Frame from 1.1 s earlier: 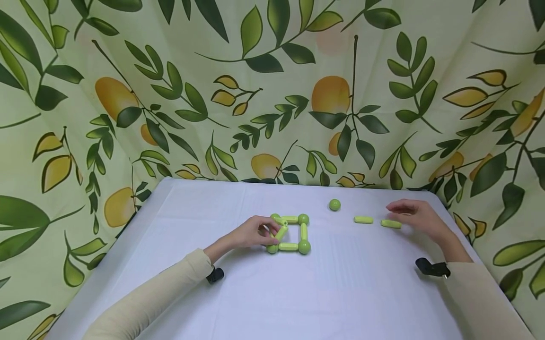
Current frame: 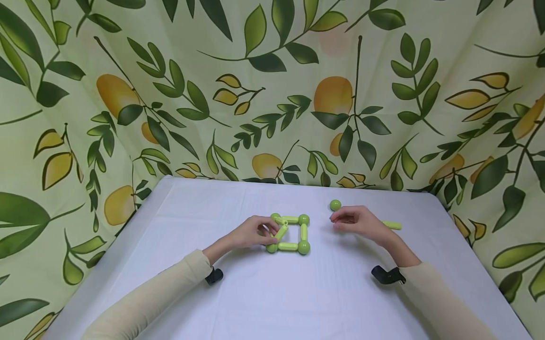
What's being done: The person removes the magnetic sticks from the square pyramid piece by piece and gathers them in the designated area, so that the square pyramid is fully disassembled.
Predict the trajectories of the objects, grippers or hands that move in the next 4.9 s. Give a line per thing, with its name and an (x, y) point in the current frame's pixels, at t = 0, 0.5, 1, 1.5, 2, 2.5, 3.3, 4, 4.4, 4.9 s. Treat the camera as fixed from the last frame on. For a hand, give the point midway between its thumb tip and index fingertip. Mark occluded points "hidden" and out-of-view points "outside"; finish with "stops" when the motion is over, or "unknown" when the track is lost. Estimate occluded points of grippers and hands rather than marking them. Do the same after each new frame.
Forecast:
light green magnetic stick: (280, 220) (280, 220) (280, 220) (280, 220) (280, 220) (280, 218) (280, 214) (281, 209) (297, 210) (320, 213)
right hand: (336, 225) (310, 224) (294, 221) (285, 223) (285, 225) (283, 222) (280, 219) (282, 215) (298, 213) (320, 217)

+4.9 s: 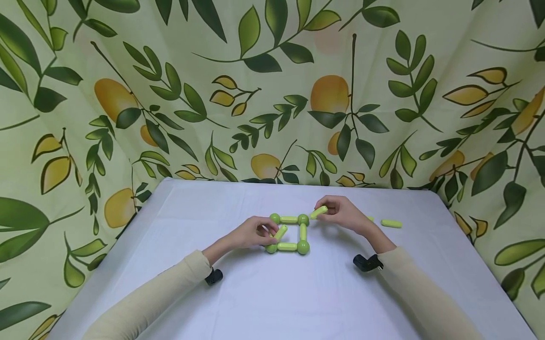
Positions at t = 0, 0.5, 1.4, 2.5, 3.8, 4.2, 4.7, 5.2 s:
light green magnetic stick: (318, 212) (339, 219) (367, 230) (368, 233) stops
right hand: (319, 216) (341, 224) (370, 234) (373, 237) (373, 228) (364, 222) (342, 219) (319, 220)

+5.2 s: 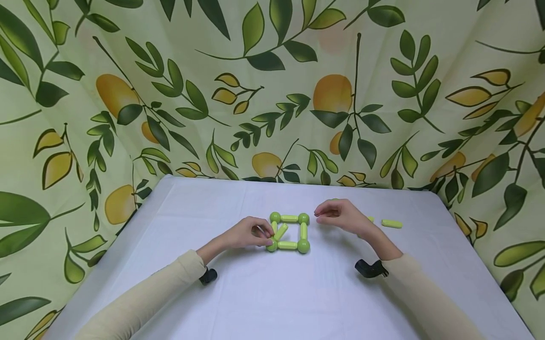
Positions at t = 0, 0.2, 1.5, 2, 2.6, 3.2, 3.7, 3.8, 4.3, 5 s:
light green magnetic stick: (280, 232) (280, 232) (280, 232) (280, 232) (281, 232) (281, 233) (301, 224) (307, 224) (337, 227) (371, 232)
right hand: (320, 219) (313, 221) (284, 231) (284, 231) (285, 232) (286, 231) (307, 226) (314, 227) (345, 230) (382, 235)

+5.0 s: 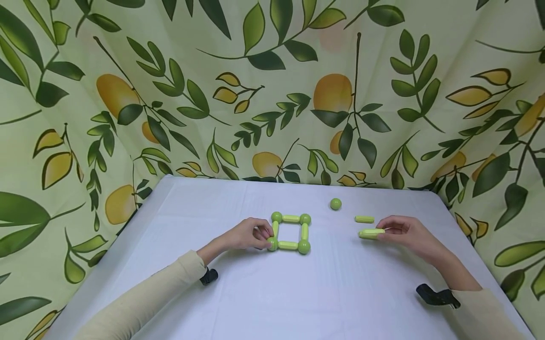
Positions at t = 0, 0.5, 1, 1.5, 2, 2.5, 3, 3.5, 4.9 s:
light green magnetic stick: (371, 232) (396, 235) (400, 240) stops
left hand: (274, 245) (273, 244) (274, 245) (274, 245) (274, 244) (273, 230) (280, 217) (288, 214) (307, 219)
right hand: (383, 235) (406, 237) (408, 244) (410, 240) (391, 229) (358, 234) (331, 232) (315, 233) (308, 234)

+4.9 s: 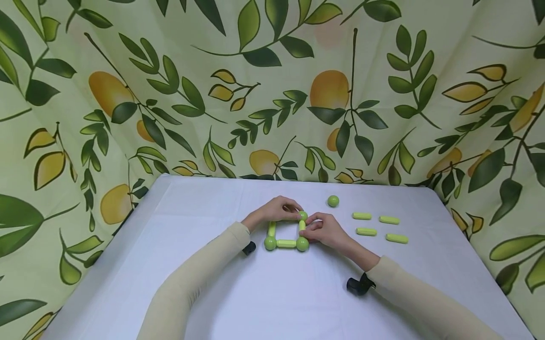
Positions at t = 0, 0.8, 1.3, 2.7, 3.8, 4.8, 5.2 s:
light green magnetic stick: (302, 228) (302, 227) (303, 226) (362, 250) (372, 251) stops
right hand: (306, 231) (305, 232) (307, 232) (366, 255) (376, 258) stops

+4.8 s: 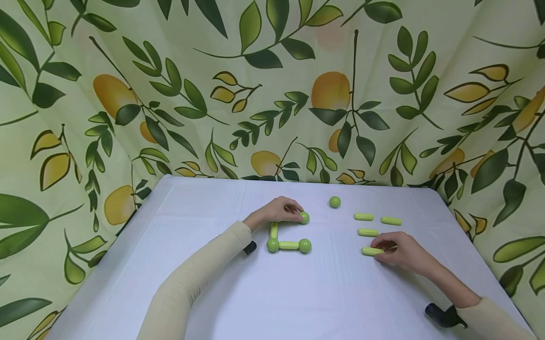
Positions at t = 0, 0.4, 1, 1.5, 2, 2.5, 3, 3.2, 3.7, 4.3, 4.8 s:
green magnetic ball: (304, 217) (304, 217) (304, 217) (304, 217) (304, 217) (302, 217) (301, 218) (301, 219) (301, 219) (314, 215) (316, 215)
left hand: (305, 218) (300, 217) (294, 218) (293, 220) (292, 220) (289, 220) stops
right hand: (378, 258) (378, 258) (373, 238) (344, 224) (318, 219) (303, 218) (299, 222) (298, 222) (298, 222) (313, 217) (315, 217)

